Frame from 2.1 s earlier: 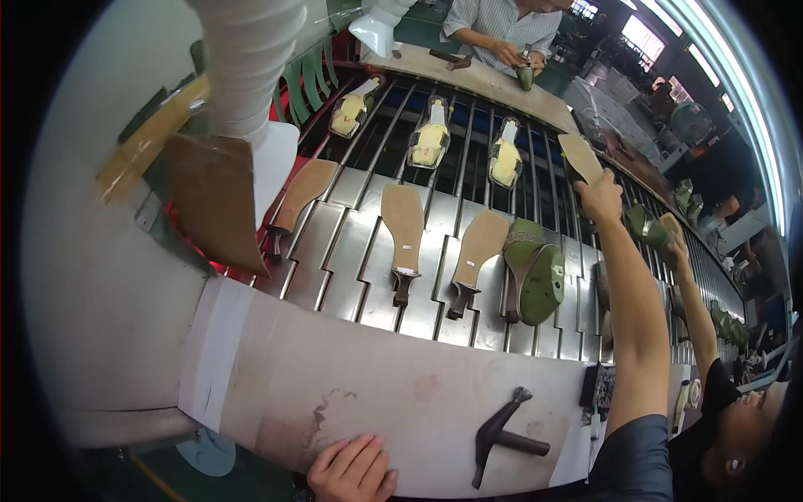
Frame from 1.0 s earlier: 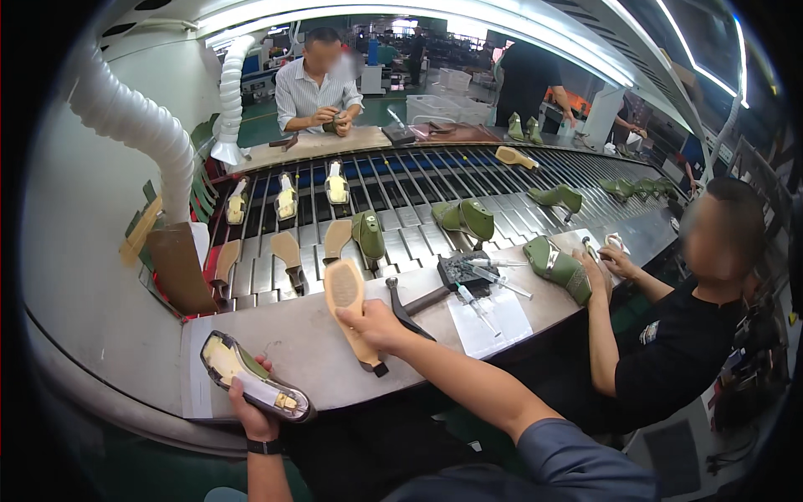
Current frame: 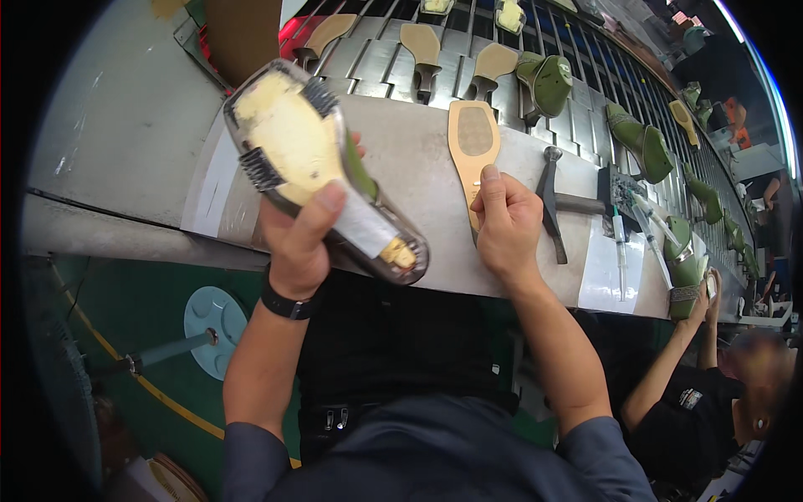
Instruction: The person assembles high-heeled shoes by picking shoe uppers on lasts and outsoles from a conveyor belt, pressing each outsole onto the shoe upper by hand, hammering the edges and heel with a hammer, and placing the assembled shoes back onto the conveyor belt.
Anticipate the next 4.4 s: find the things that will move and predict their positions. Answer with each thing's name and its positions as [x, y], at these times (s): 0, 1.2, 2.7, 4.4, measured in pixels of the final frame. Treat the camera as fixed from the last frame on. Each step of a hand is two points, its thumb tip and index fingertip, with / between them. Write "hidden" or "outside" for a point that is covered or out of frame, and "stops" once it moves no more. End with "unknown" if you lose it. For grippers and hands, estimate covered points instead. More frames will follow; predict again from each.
green high-heeled shoe upper on last: [320, 169] [448, 232] [374, 231] [264, 255]
tan outsole with heel: [476, 157] [529, 338] [458, 280] [316, 331]
left hand: [326, 184]/[325, 125] [432, 213]/[454, 83] [473, 275]/[494, 139] [226, 298]/[248, 251]
right hand: [485, 168]/[476, 204] [538, 352]/[482, 307] [453, 304]/[414, 293] [347, 336]/[362, 328]

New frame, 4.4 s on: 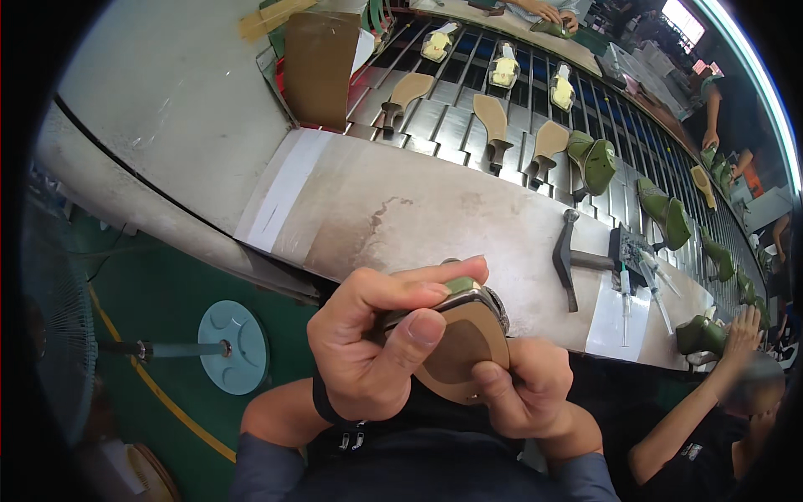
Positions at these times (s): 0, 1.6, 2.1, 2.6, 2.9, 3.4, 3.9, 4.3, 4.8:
green high-heeled shoe upper on last: [458, 296] [460, 237] [441, 256] [419, 265] [414, 262] [411, 258] [426, 263] stops
tan outsole with heel: [462, 354] [412, 296] [453, 299] [436, 296] [427, 296] [430, 277] [456, 271] [457, 280] [451, 282]
left hand: [431, 324]/[427, 291] [394, 282]/[394, 269] [504, 217]/[497, 186] [420, 179]/[454, 209] [401, 177]/[450, 217] [440, 168]/[458, 191] [466, 154]/[473, 167] [470, 156]/[476, 168] [467, 154]/[470, 164]
right hand: [466, 361]/[474, 356] [438, 298]/[450, 289] [549, 262]/[546, 231] [451, 273]/[454, 243] [439, 265]/[439, 241] [447, 237]/[446, 210] [450, 207]/[453, 215] [443, 211]/[452, 224] [443, 217]/[449, 217]

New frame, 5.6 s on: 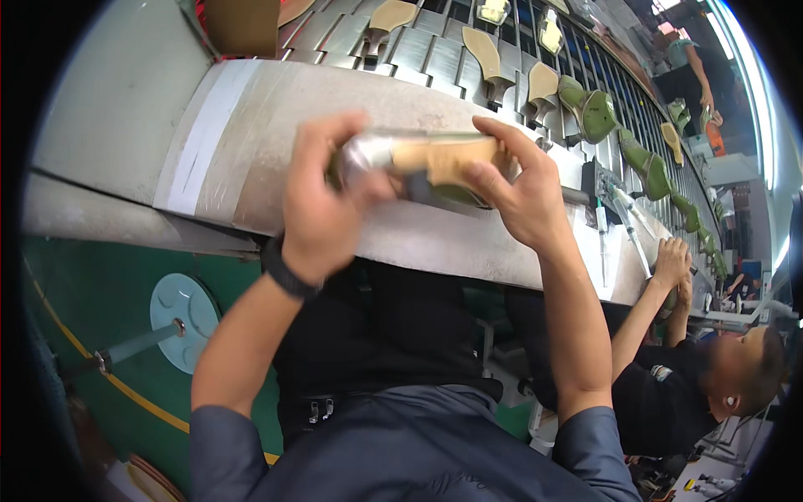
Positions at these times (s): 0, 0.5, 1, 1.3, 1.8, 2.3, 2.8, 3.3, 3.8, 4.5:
green high-heeled shoe upper on last: [420, 169] [428, 188] [401, 190] [400, 186] [402, 184] [455, 173] [469, 168] [466, 171] [465, 175] [441, 173]
tan outsole with heel: [439, 157] [422, 228] [418, 236] [416, 236] [426, 252] [468, 199] [489, 174] [486, 174] [489, 162] [447, 204]
cobbler's hammer: [572, 196] [572, 196] [572, 196] [572, 196] [572, 196] [572, 196] [557, 202] [566, 129] [554, 197] [527, 235]
left hand: [394, 170]/[362, 111] [415, 251]/[405, 189] [407, 247]/[415, 198] [409, 248]/[415, 202] [426, 259]/[414, 197] [448, 214]/[422, 187] [472, 200]/[490, 115] [462, 201]/[490, 121] [465, 200]/[489, 121] [440, 179]/[442, 140]
right hand: [461, 160]/[478, 126] [446, 206]/[464, 164] [427, 239]/[425, 173] [429, 234]/[426, 172] [438, 227]/[427, 177] [564, 215]/[561, 180] [523, 184]/[527, 165] [540, 106]/[527, 107] [519, 184]/[518, 166] [488, 216]/[507, 190]

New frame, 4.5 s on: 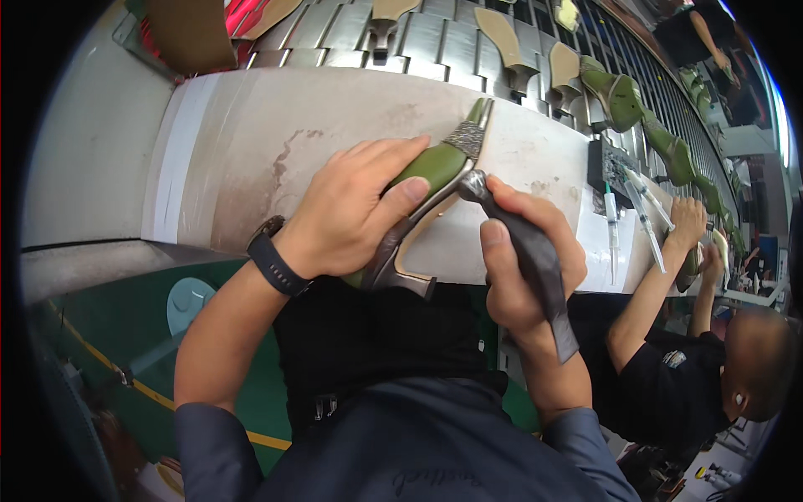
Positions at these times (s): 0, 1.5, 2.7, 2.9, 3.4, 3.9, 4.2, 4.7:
green high-heeled shoe upper on last: [424, 178] [463, 203] [353, 198] [353, 197] [350, 192] [351, 192] [351, 190] [352, 185]
tan outsole with heel: [433, 213] [505, 209] [398, 208] [398, 205] [394, 198] [395, 195] [396, 196] [409, 209]
cobbler's hammer: [524, 248] [653, 373] [488, 272] [491, 261] [476, 332] [473, 337] [496, 233] [470, 169]
left hand: [421, 187]/[424, 139] [543, 254]/[540, 106] [419, 271]/[388, 246] [416, 269]/[387, 243] [400, 264]/[382, 241] [412, 265]/[383, 245] [396, 263]/[387, 255] [405, 274]/[400, 266]
right hand: [476, 230]/[498, 199] [603, 453]/[617, 340] [469, 265]/[454, 241] [450, 258]/[443, 231] [421, 329]/[419, 301] [429, 337]/[430, 299] [454, 234]/[442, 213] [420, 154]/[417, 152]

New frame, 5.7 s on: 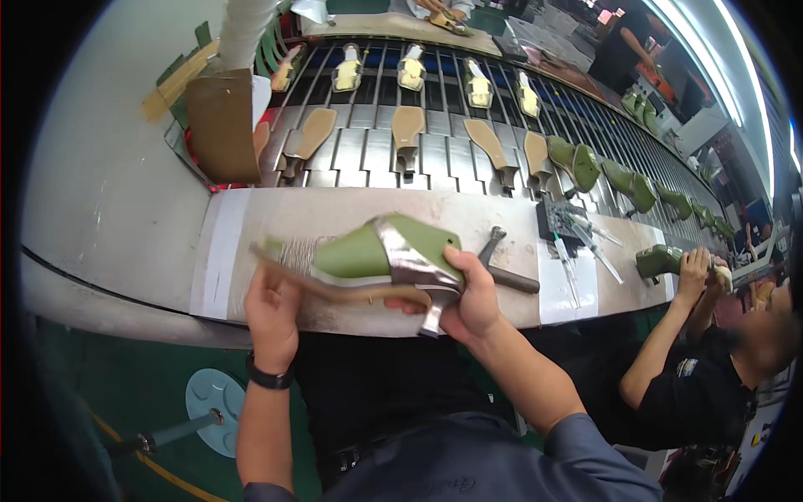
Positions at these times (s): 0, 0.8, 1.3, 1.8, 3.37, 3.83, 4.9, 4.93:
green high-heeled shoe upper on last: [383, 255] [386, 125] stops
green high-heeled shoe upper on last: [528, 95] [528, 95] [528, 95] hidden [321, 208] [368, 326] [357, 223] [358, 222]
tan outsole with heel: [537, 159] [540, 152] [552, 71] [532, 85] [385, 236] [375, 223] [420, 349] [418, 344]
left hand: [303, 284]/[292, 242] [332, 286]/[322, 266] [316, 296]/[309, 284] [318, 282]/[313, 272] [299, 255]/[271, 219] [367, 366]/[382, 360] [219, 203]/[271, 182] [225, 204]/[277, 187]
right hand: [448, 243]/[403, 237] [542, 175]/[549, 166] [556, 81]/[571, 77] [529, 107]/[547, 102] [400, 224]/[395, 259] [385, 236]/[397, 270] [438, 362]/[425, 361] [435, 354]/[424, 353]

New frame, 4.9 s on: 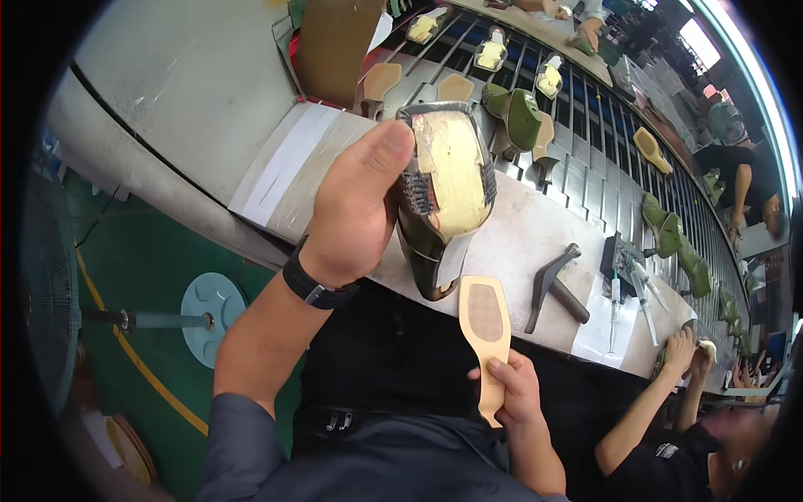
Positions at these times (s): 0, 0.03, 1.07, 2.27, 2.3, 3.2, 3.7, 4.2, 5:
green high-heeled shoe upper on last: [443, 195] [445, 194] [442, 223] [437, 239] [436, 241] [464, 256] [404, 292] [444, 255] [449, 263]
tan outsole with heel: [487, 339] [488, 333] [495, 155] [481, 318] [479, 318] [464, 323] [446, 346] [510, 261] [508, 255]
left hand: [380, 107]/[441, 114] [388, 111]/[446, 122] [406, 241]/[426, 141] [450, 312]/[506, 214] [463, 333]/[504, 217] [432, 260]/[492, 224] [475, 299]/[444, 272] [461, 158]/[504, 152] [477, 227]/[502, 160]
right hand: [492, 357]/[477, 352] [495, 349]/[481, 344] [491, 200]/[473, 193] [484, 334]/[450, 338] [482, 336]/[448, 340] [471, 346]/[443, 334] [420, 369]/[426, 384] [533, 256]/[478, 258] [531, 268]/[481, 269]

